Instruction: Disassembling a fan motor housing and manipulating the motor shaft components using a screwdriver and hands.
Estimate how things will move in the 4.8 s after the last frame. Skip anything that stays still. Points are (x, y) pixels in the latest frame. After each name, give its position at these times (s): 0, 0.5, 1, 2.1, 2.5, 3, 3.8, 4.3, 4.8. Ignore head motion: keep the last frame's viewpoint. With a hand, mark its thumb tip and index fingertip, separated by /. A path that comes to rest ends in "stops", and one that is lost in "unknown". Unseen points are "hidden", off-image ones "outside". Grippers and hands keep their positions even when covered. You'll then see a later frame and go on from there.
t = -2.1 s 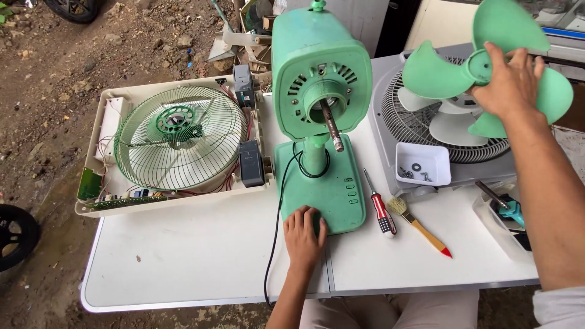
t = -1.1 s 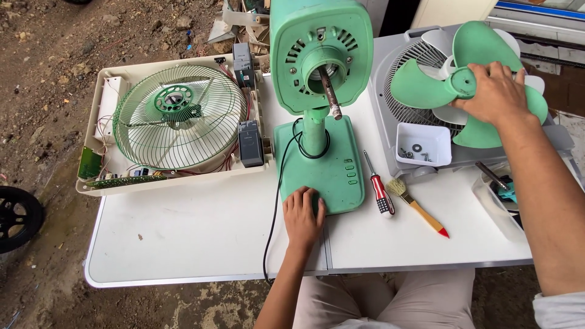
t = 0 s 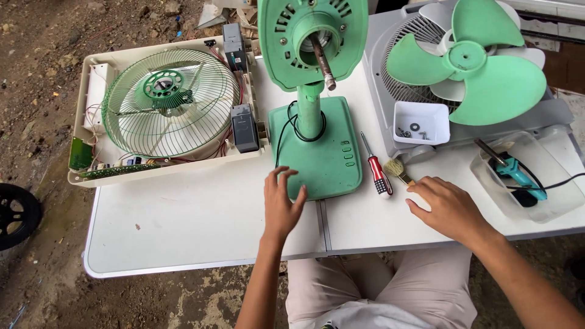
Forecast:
black plastic ring nut: hidden hidden hidden (521, 157) (524, 154) (436, 150) (382, 114) (365, 77) (493, 99)
teal soldering iron: (515, 172) (515, 172) (504, 169) (532, 152) (537, 165) stops
left hand: (304, 186)/(297, 173) (320, 117)/(282, 100) (398, 173)/(389, 162) (399, 180)/(392, 169) (396, 178)/(390, 170) (421, 144)/(431, 134) (316, 127)/(309, 103) (287, 66)/outside (285, 37)/outside
right hand: (411, 201)/(411, 190) (558, 192)/(552, 183) (502, 187)/(496, 154) (528, 167)/(517, 151) (541, 146)/(544, 143) (445, 158)/(455, 134) (361, 135)/(407, 93) (343, 100)/(401, 53) (478, 124)/(507, 85)

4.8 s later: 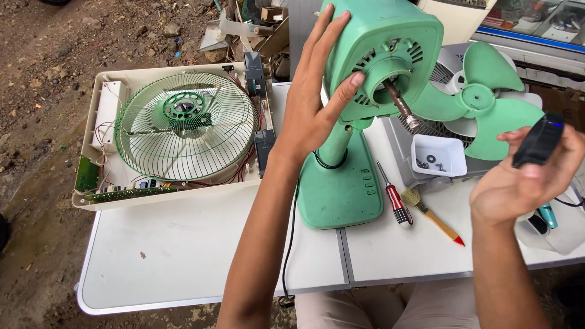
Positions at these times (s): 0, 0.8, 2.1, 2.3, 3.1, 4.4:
black plastic ring nut: (538, 142) (476, 163) (399, 84) (398, 83) (391, 83) (389, 85)
left hand: (359, 77)/(343, 19) (355, 117)/(344, 89) (395, 79)/(398, 14) (378, 74)/(397, 15) (392, 53)/(398, 13) (375, 34)/(398, 16)
right hand: (527, 163)/(548, 129) (464, 189)/(511, 146) (381, 106)/(418, 65) (387, 107)/(411, 64) (404, 92)/(420, 68) (369, 94)/(390, 63)

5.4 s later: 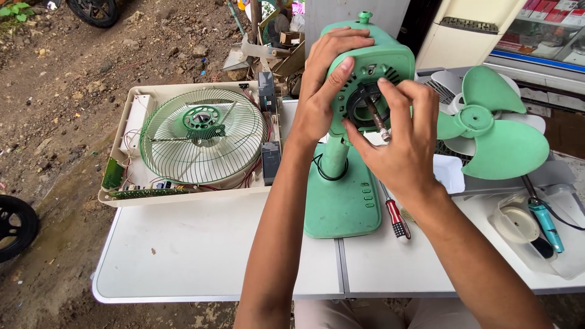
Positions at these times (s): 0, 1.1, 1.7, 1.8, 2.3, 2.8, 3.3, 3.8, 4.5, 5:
right hand: (351, 113)/(380, 81) (381, 105)/(359, 89) (355, 117)/(363, 82) (347, 119)/(367, 83) (348, 109)/(371, 81) (353, 111)/(364, 84) (359, 111)/(356, 90) (345, 112)/(362, 88) (357, 115)/(368, 88) (340, 120)/(384, 84)

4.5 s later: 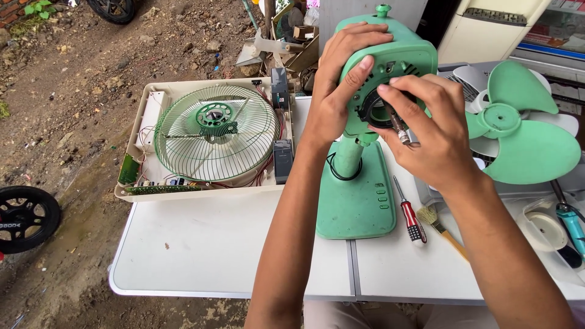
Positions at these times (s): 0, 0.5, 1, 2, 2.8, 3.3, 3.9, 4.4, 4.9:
black plastic ring nut: (381, 107) (386, 107) (383, 111) (387, 105) (405, 118) (391, 136) (392, 108) stops
right hand: (371, 117)/(384, 89) (354, 122)/(402, 85) (376, 122)/(383, 100) (364, 139)/(425, 93) (424, 104)/(419, 80) (388, 154)/(400, 109) (371, 119)/(415, 88) stops

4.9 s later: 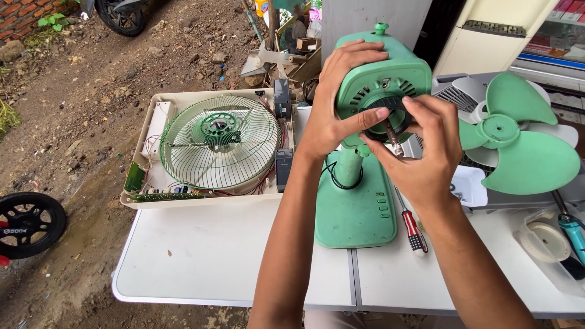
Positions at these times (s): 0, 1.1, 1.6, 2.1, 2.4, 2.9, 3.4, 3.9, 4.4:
left hand: (389, 111)/(386, 60) (382, 97)/(385, 61) (384, 101)/(385, 61) (388, 107)/(385, 62) (388, 105)/(384, 61) (387, 111)/(384, 60) (381, 117)/(382, 62) (368, 81)/(384, 62) (375, 107)/(386, 64)
right hand: (367, 126)/(405, 101) (366, 130)/(404, 101) (365, 129)/(404, 101) (367, 127)/(404, 101) (362, 133)/(403, 99) (362, 137)/(402, 98) (392, 135)/(404, 102) (395, 130)/(405, 102) (407, 107)/(408, 108)

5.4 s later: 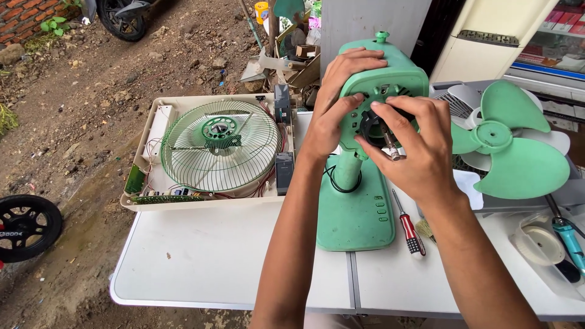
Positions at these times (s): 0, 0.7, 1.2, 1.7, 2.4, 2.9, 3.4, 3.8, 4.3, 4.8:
black plastic ring nut: (382, 125) (383, 125) (383, 125) (384, 126) (405, 143) (381, 279) outside (451, 161) (440, 157) (387, 123)
left hand: (360, 99)/(384, 69) (363, 99)/(385, 68) (379, 112)/(385, 68) (386, 104)/(381, 69) (369, 84)/(383, 67) (375, 81)/(393, 68) unknown
right hand: (359, 127)/(377, 105) (363, 121)/(374, 102) (361, 119)/(388, 96) (354, 144)/(409, 118) (348, 152)/(384, 148) outside/(314, 309) outside (413, 164)/(466, 135) (407, 161)/(441, 136) (372, 133)/(406, 101)

